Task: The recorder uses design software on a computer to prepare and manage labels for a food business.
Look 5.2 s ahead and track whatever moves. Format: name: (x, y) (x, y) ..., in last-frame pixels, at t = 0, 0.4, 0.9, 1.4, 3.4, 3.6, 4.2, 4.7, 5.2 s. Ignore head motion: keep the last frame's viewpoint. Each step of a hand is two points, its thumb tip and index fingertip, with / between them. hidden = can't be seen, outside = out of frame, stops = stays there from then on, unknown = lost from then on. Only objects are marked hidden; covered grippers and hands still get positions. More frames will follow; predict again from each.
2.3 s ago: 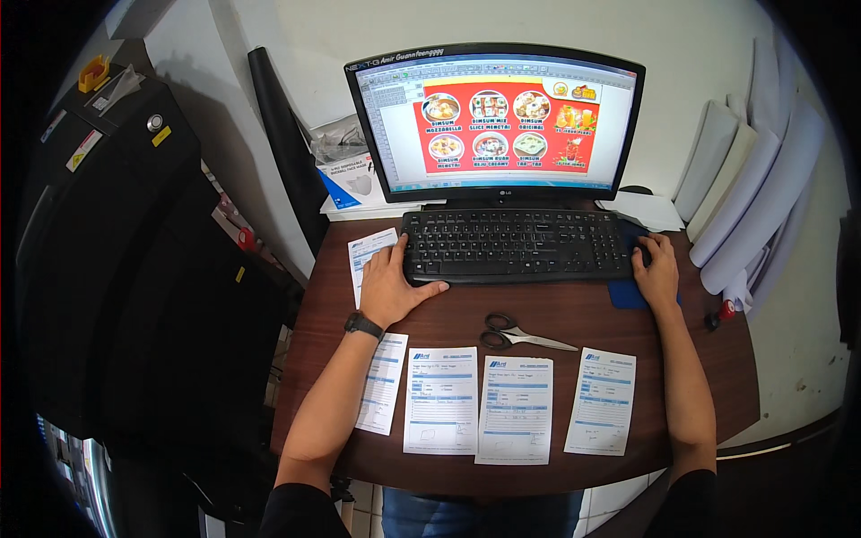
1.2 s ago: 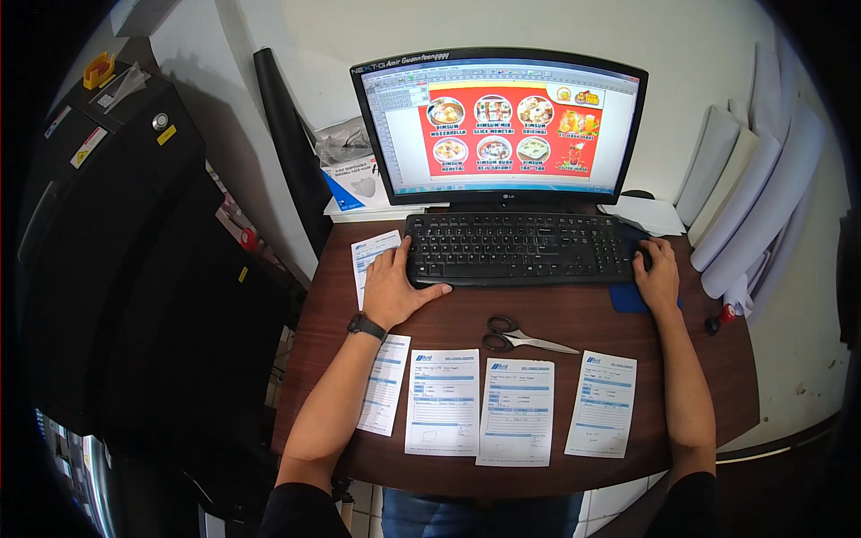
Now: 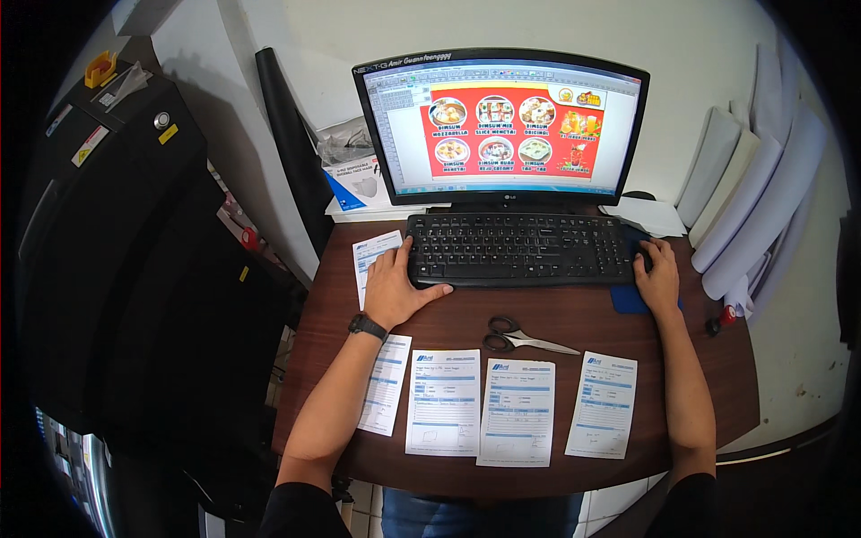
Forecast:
left hand: (448, 291)/(406, 238) (448, 291)/(407, 238) (446, 292)/(405, 238) (448, 292)/(404, 239) (448, 291)/(405, 238) (448, 291)/(405, 238) (447, 291)/(405, 238) (449, 290)/(437, 244) (463, 295)/(439, 244)

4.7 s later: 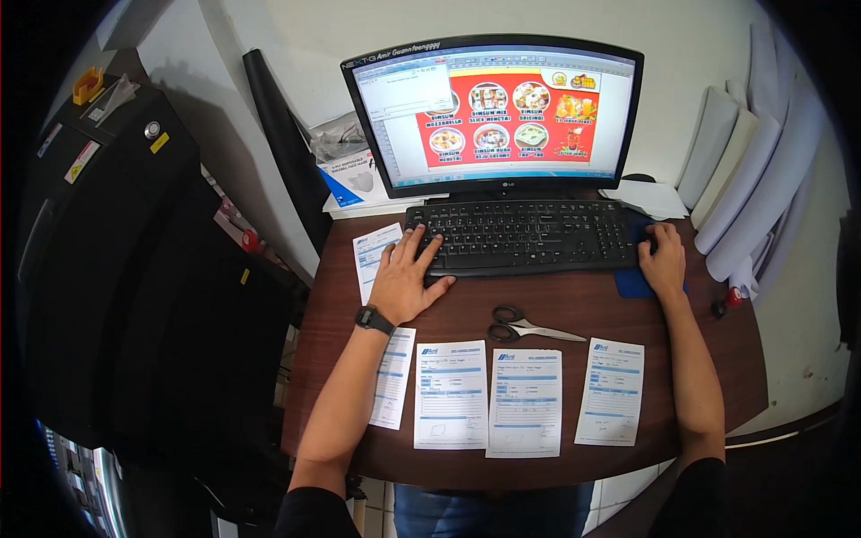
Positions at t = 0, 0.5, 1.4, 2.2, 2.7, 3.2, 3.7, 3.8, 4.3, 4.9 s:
right hand: (647, 242)/(649, 230) (654, 243)/(655, 229) (651, 240)/(653, 227) (649, 240)/(650, 228) (650, 240)/(651, 227) (649, 240)/(651, 227) (649, 240)/(651, 228) (649, 240)/(651, 228) (649, 240)/(650, 227) (558, 240)/(562, 221)

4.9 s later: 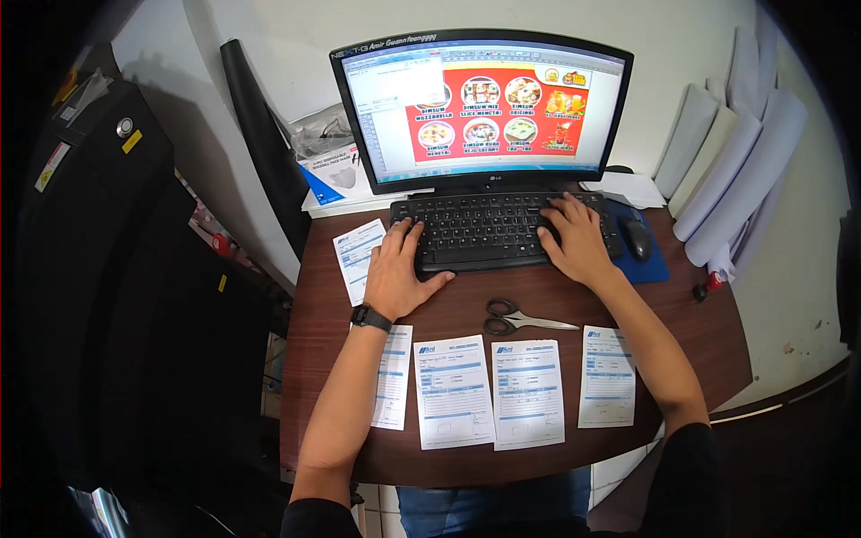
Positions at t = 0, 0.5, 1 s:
right hand: (545, 232)/(548, 213) (546, 202)/(565, 208) (566, 220)/(560, 213)

